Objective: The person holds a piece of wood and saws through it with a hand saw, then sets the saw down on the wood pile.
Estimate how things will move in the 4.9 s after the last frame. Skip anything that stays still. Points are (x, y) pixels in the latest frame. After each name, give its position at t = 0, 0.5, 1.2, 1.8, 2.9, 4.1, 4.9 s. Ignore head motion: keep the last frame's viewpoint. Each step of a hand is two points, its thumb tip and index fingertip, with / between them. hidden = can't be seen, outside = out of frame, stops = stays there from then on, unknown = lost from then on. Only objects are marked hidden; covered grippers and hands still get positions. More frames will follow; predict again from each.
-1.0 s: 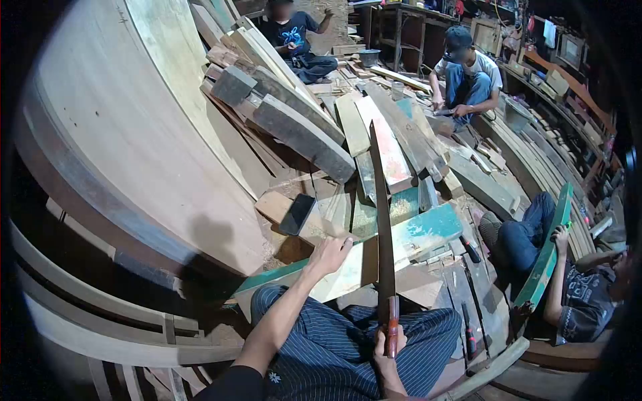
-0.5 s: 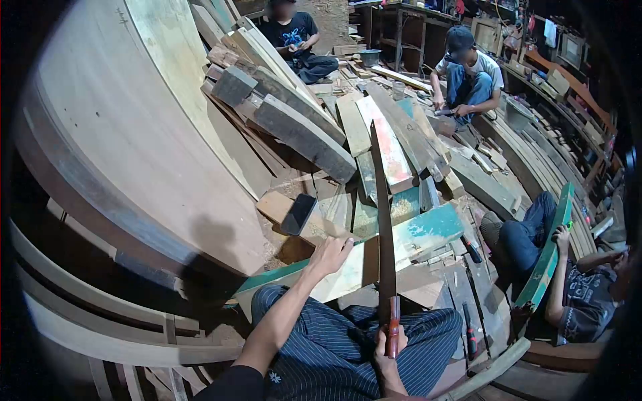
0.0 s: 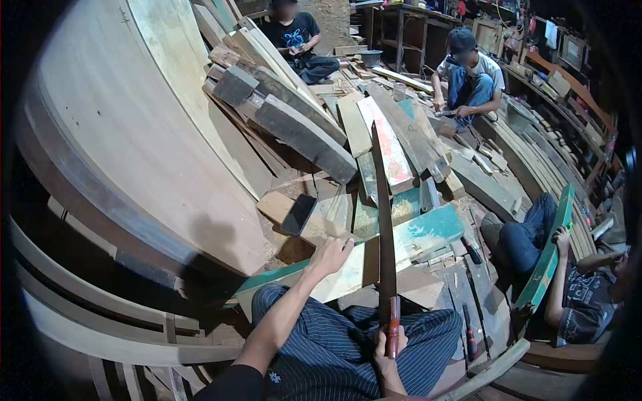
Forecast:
left hand: (352, 240)/(345, 248) (353, 240)/(345, 247) (353, 240)/(345, 248) (352, 240)/(348, 245) (353, 240)/(347, 246) (352, 241)/(346, 245) (325, 239)/(333, 228)

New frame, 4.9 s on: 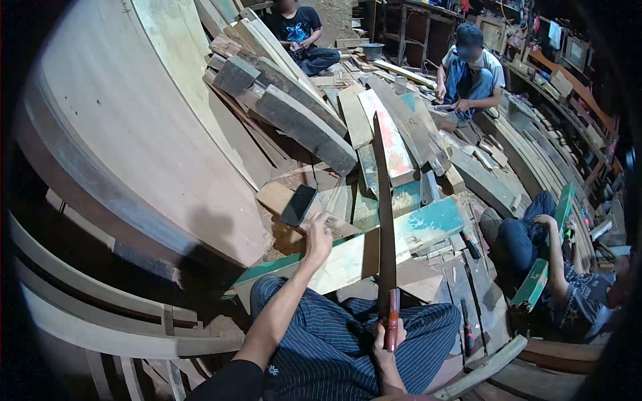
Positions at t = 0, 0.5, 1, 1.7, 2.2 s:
left hand: (325, 229)/(333, 219) (333, 225)/(334, 210) (330, 235)/(344, 220) (333, 235)/(344, 224) (338, 231)/(344, 217)

